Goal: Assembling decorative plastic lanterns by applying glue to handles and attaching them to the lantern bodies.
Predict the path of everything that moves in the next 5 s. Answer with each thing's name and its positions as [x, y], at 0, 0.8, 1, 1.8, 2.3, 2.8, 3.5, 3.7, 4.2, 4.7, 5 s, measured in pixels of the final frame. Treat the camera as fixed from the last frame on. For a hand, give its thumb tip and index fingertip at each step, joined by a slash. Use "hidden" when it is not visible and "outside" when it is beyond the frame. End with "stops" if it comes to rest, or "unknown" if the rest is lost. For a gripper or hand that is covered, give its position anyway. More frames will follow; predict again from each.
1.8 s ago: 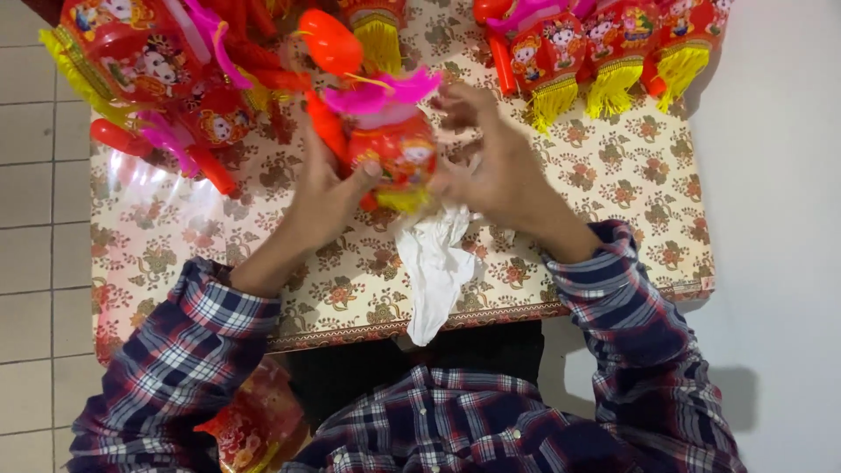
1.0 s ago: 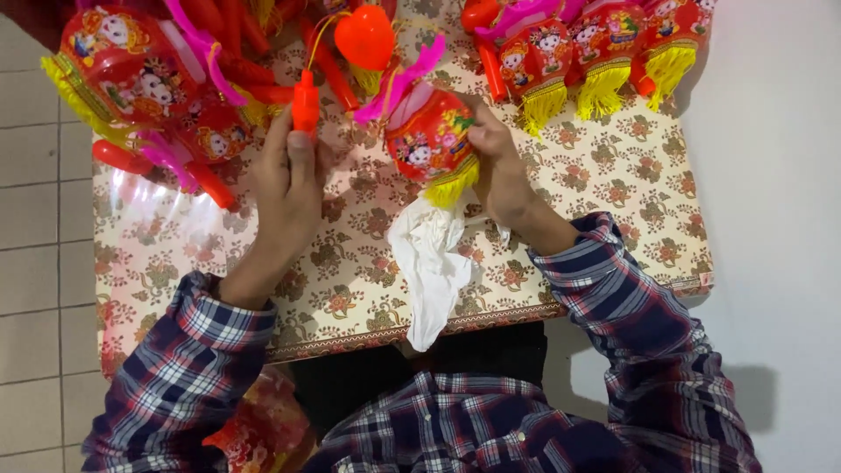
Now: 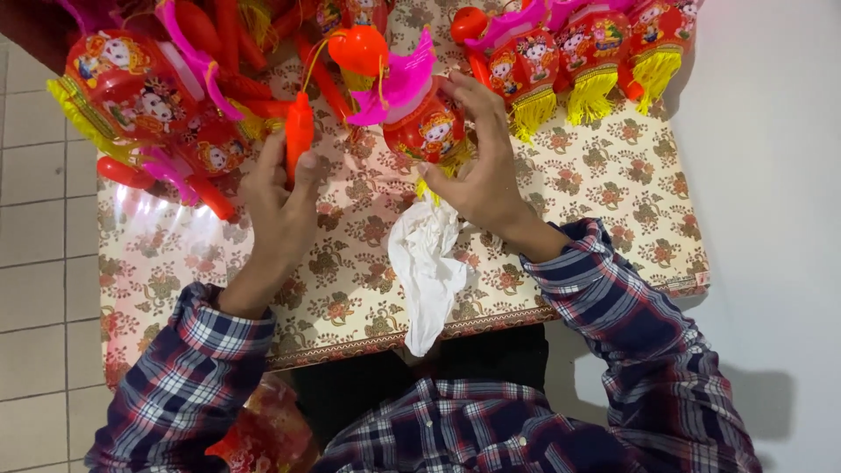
red plastic lantern with pink top and yellow tassel: [423, 124] [447, 98] [461, 88] stops
red tubular lantern handle: [298, 137] [356, 180] [375, 196] [380, 198] [374, 201] [371, 204] [379, 207] [354, 206] [361, 195] [388, 197] [414, 177]
blue and white battery: hidden hidden hidden hidden hidden hidden hidden [368, 174] [371, 187] [540, 178] [531, 222]
left hand: [312, 158]/[319, 132] [369, 190]/[356, 176] [375, 201]/[374, 185] [376, 208]/[374, 185] [384, 210]/[376, 184] [394, 222]/[378, 189] [381, 203]/[378, 206] [347, 172]/[375, 202] [348, 184]/[363, 211] [379, 184]/[396, 200] [423, 181]/[428, 169]
right hand: [424, 161]/[450, 86] [445, 142]/[434, 101] [383, 203]/[380, 164] [390, 209]/[401, 177] [391, 209]/[397, 178] [393, 208]/[395, 177] [401, 179]/[395, 182] [407, 171]/[406, 162] [399, 226]/[385, 157] [550, 192]/[563, 164] [532, 240]/[533, 234]

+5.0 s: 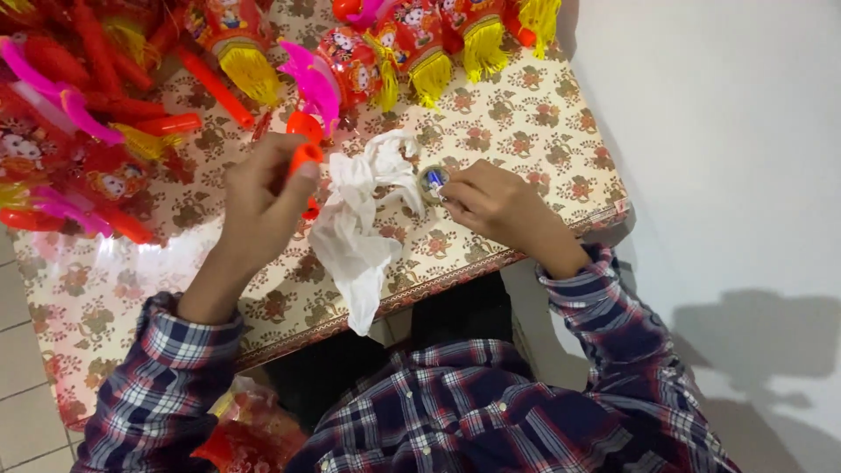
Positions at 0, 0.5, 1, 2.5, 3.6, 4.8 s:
red tubular lantern handle: [304, 163] [393, 185] [353, 130] [263, 187] [251, 186] [266, 186]
left hand: [313, 165]/[317, 153] [420, 203]/[428, 193] [369, 126]/[360, 107] [263, 190]/[268, 173] [259, 182]/[251, 183] [269, 192]/[272, 180]
right hand: [443, 201]/[442, 195] [438, 209]/[414, 197] [471, 191]/[480, 172] [297, 178]/[280, 164] [284, 175]/[282, 159] [285, 178]/[279, 165]

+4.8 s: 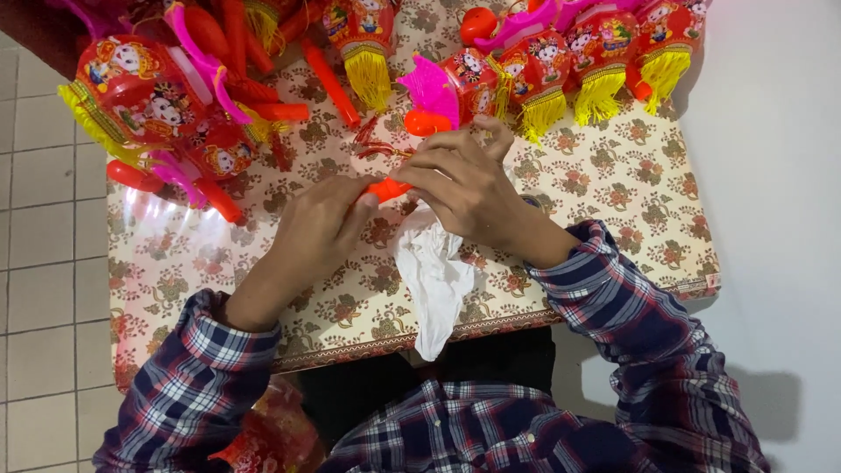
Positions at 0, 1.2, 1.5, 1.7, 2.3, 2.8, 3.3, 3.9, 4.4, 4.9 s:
red plastic lantern with pink top and yellow tassel: [469, 85] [422, 136] [391, 156] [366, 153] [397, 189] [396, 194] [398, 181] [392, 186] [388, 179] [399, 170]
red tubular lantern handle: [376, 193] [310, 163] [295, 149] [260, 147] [307, 161] [317, 167] [313, 168] [309, 172] [354, 229] [339, 249]
white wiping cloth: [434, 276] [434, 276] [434, 276] [438, 253] [476, 140] [414, 140] [506, 84] [410, 165] [416, 150] [469, 124]
left hand: [377, 199]/[377, 186] [377, 200]/[309, 117] [372, 218]/[284, 126] [343, 190]/[240, 114] [381, 211]/[284, 130] [376, 222]/[327, 153] [375, 219]/[317, 142] [373, 213]/[309, 151] [410, 233]/[370, 199] [377, 255]/[358, 223]
right hand: [401, 189]/[396, 175] [419, 183]/[421, 94] [406, 202]/[399, 126] [436, 238]/[449, 130] [479, 124]/[485, 128] [401, 167]/[400, 165] [491, 99]/[504, 69] [404, 166]/[387, 138] [418, 159]/[400, 122] [454, 123]/[437, 106]

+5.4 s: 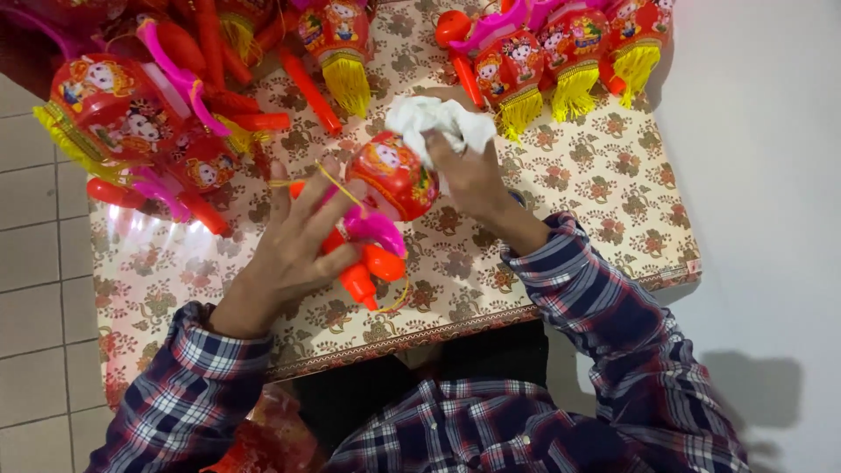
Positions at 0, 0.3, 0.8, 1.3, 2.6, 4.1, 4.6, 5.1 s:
red plastic lantern with pink top and yellow tassel: [392, 180] [394, 195] [376, 158] [359, 141] [376, 160] [392, 176] [460, 130] outside
red tubular lantern handle: [342, 256] [370, 263] [284, 223] [317, 193] [296, 198] [262, 198] [305, 147] outside
white wiping cloth: [440, 125] [416, 149] [470, 95] [407, 166] [447, 126] [414, 273] stops
left hand: [382, 245]/[370, 244] [383, 257]/[380, 249] [379, 242]/[310, 149] [357, 202]/[335, 161] [375, 233]/[319, 154] [356, 240]/[299, 167] [332, 162]/[338, 166] [650, 7]/outside
right hand: [399, 167]/[384, 128] [397, 177]/[386, 139] [452, 93]/[430, 94] [368, 215]/[434, 98] [457, 100]/[445, 103] [399, 209]/[369, 122] [485, 125]/[497, 72] outside

